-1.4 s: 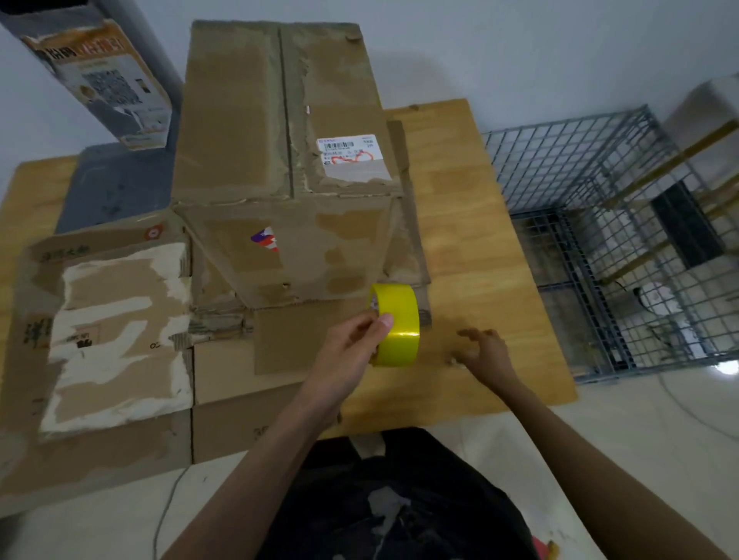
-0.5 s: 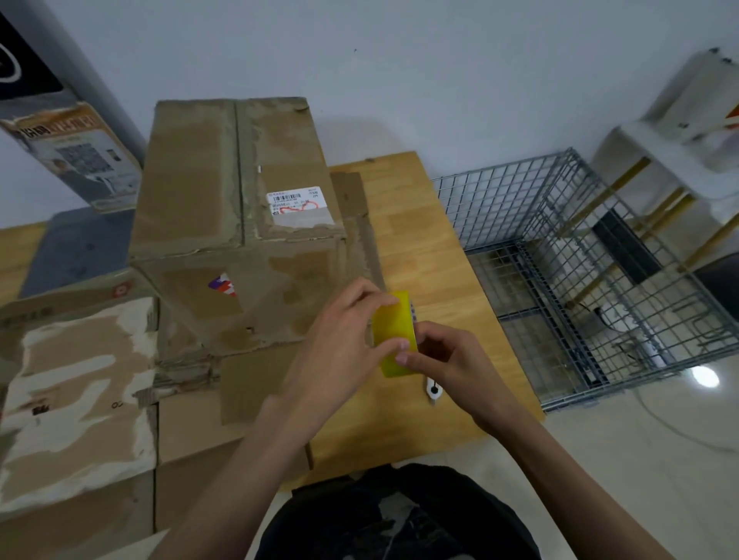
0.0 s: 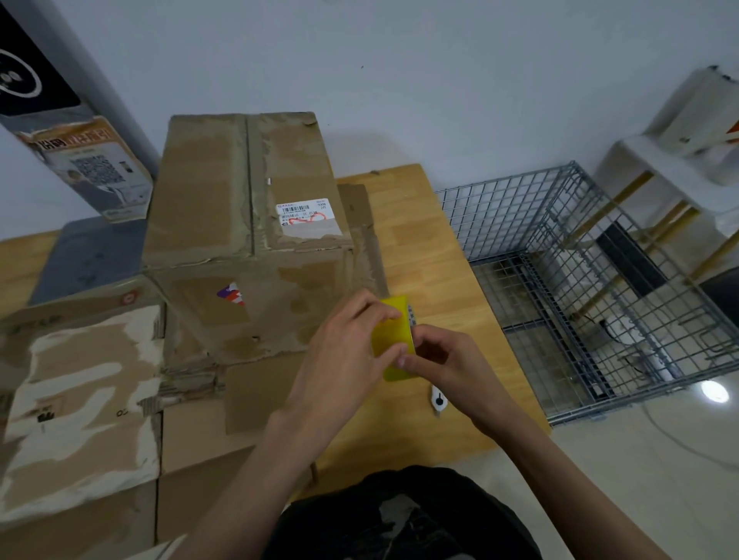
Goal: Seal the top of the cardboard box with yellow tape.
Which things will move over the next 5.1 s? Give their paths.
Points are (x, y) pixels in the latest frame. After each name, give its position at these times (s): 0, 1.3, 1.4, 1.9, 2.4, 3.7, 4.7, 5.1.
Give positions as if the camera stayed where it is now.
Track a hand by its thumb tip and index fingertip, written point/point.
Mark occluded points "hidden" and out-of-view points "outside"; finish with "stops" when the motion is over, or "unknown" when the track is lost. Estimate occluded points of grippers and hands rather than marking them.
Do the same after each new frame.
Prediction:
yellow tape roll: (394, 337) (397, 343) (395, 347) (400, 364) (409, 356) (420, 347) (389, 247) (345, 162)
left hand: (405, 347)/(395, 318) (394, 310)/(393, 298) (386, 311)/(391, 306) (385, 319)/(384, 320) (383, 334)/(370, 319) (273, 234)/(268, 202) (280, 151)/(259, 127) (277, 129)/(253, 120)
right hand: (393, 349)/(405, 359) (386, 346)/(414, 357) (385, 352)/(408, 359) (393, 362)/(419, 368) (403, 341)/(402, 353) (416, 336)/(423, 330) (387, 240)/(397, 222) (347, 167)/(354, 137)

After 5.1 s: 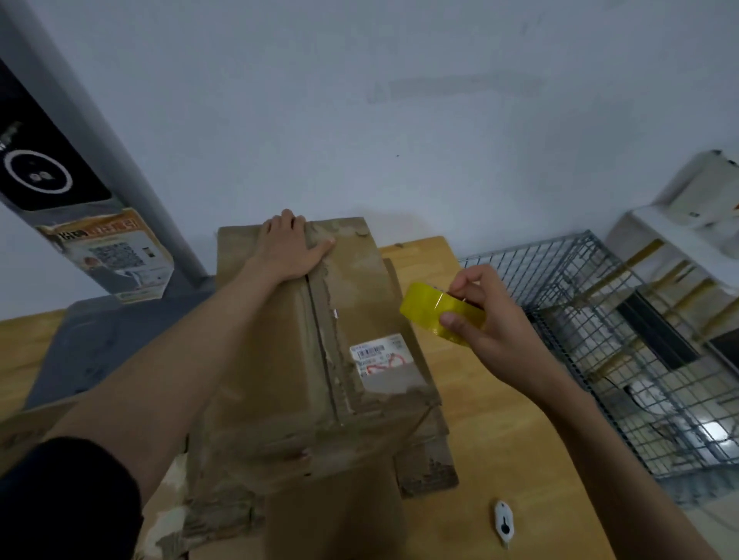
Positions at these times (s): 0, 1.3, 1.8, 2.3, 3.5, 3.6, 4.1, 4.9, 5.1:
yellow tape roll: (441, 313) (324, 189) (301, 197) (293, 201) (303, 194) (298, 195) (315, 202) (353, 203) (351, 204)
left hand: (330, 237)/(301, 222) (222, 198)/(219, 201) (219, 219)/(211, 224) (224, 226)/(214, 230) (286, 239)/(249, 209) (282, 243)/(243, 212) (284, 243)/(240, 217) (338, 238)/(294, 209) (335, 241)/(293, 209)
right hand: (440, 315)/(454, 291) (328, 196)/(319, 168) (297, 192)/(283, 174) (290, 192)/(272, 175) (310, 206)/(318, 187) (305, 206)/(313, 188) (330, 204)/(336, 192) (367, 205)/(364, 187) (362, 203)/(367, 198)

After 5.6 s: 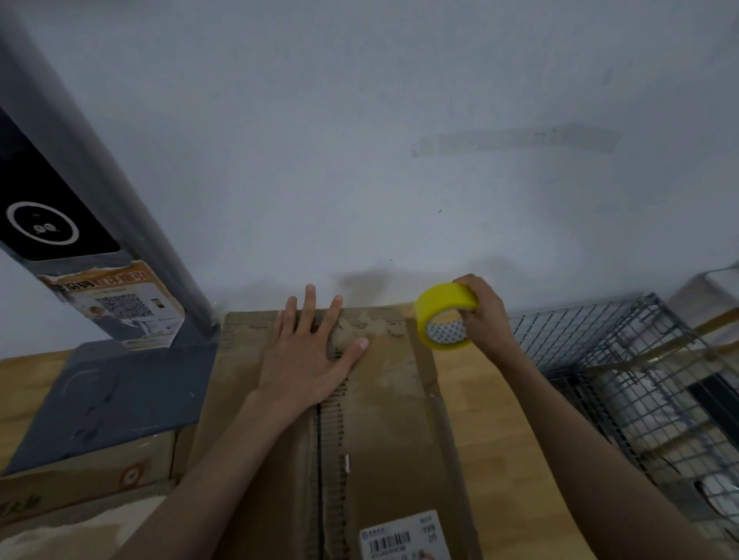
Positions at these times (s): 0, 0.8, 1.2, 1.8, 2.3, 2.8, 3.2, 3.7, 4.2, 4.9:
yellow tape roll: (446, 316) (432, 336) (432, 336) (432, 336) (434, 330) (436, 332) (436, 331) (434, 330) (437, 334) (492, 342)
small white box cutter: hidden outside outside (530, 423) (452, 340) (454, 317) (449, 313) (450, 322) (488, 478) (489, 477)
left hand: (364, 338)/(338, 289) (430, 350)/(395, 296) (433, 355)/(396, 299) (438, 357)/(406, 287) (439, 299)/(430, 304) (434, 305)/(431, 317) (435, 304)/(434, 315) (437, 307)/(436, 316) (432, 314)/(431, 319) (502, 337)/(486, 294)
right hand: (467, 309)/(453, 292) (498, 426)/(505, 416) outside (509, 411)/(520, 408) (443, 336)/(450, 338) (448, 315)/(453, 312) (442, 310)/(446, 307) (439, 323)/(442, 319) (487, 485)/(488, 479) (480, 353)/(483, 355)

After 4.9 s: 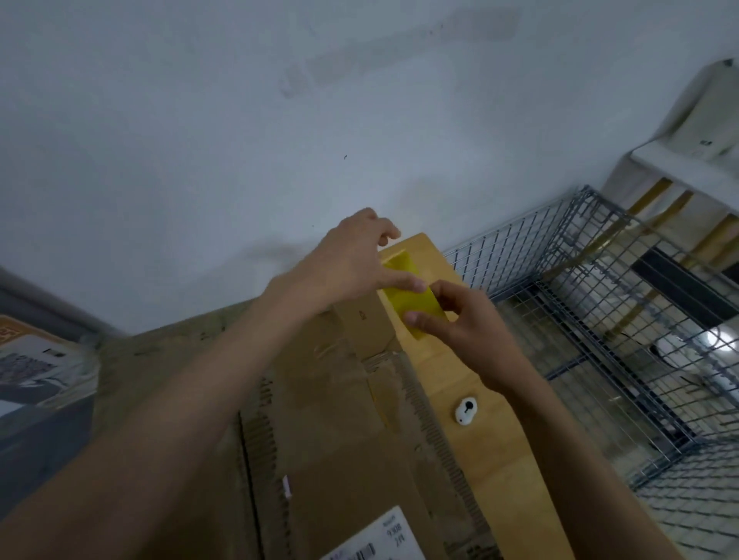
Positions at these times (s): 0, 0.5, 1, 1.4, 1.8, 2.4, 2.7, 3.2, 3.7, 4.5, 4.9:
yellow tape roll: (412, 296) (440, 370) (497, 469) (544, 537) outside outside outside outside outside stops
left hand: (426, 285)/(403, 240) (461, 359)/(447, 331) (459, 425)/(473, 451) (534, 512)/(529, 513) outside outside outside (369, 474)/(371, 472) (267, 321)/(272, 309) (123, 351)/(127, 336) (89, 367)/(119, 337)
right hand: (404, 311)/(411, 311) (428, 403)/(451, 405) (509, 486)/(526, 431) (568, 544)/(580, 551) outside outside outside outside (284, 309)/(269, 294) (308, 287)/(301, 277) (313, 289)/(313, 273)

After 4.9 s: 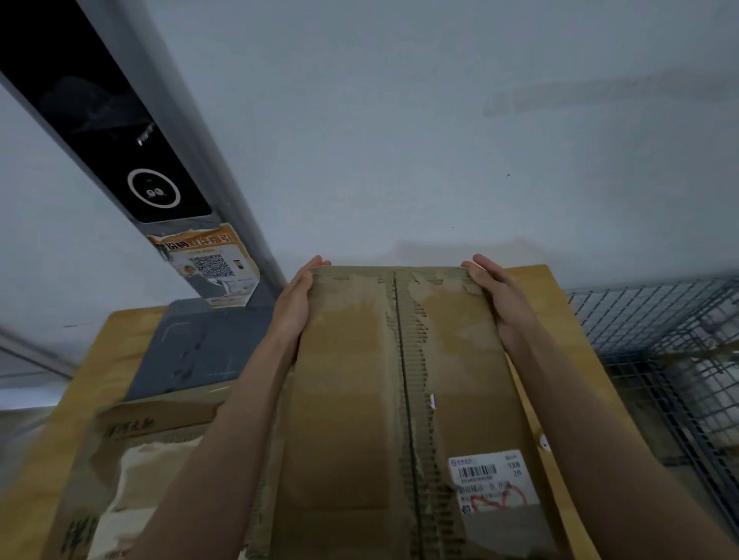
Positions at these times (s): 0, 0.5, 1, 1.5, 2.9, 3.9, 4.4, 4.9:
left hand: (307, 270)/(326, 258) (342, 262)/(339, 262) (396, 265)/(391, 263) (331, 275)/(321, 255) outside/(431, 506) outside outside outside
right hand: (471, 270)/(470, 258) (446, 264)/(445, 260) (405, 262)/(403, 265) (456, 269)/(463, 261) (427, 398)/(415, 358) outside outside outside

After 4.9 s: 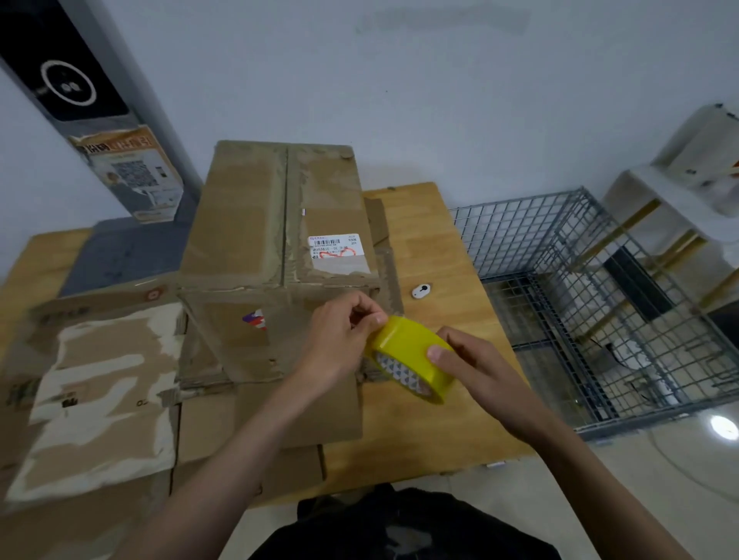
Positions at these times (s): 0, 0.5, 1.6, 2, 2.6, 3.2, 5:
yellow tape roll: (411, 359) (412, 346) (218, 265) (196, 261) (260, 252) (281, 247) (403, 303)
left hand: (381, 314)/(382, 320) (328, 292)/(323, 296) (182, 272)/(155, 285) (173, 282)/(146, 293) (230, 323)/(198, 265) (294, 334)/(273, 265) (331, 335)/(305, 261)
right hand: (429, 348)/(438, 368) (406, 346)/(410, 330) (225, 278)/(213, 223) (251, 297)/(251, 243) (303, 282)/(305, 249) (309, 278)/(306, 234) (401, 314)/(391, 288)

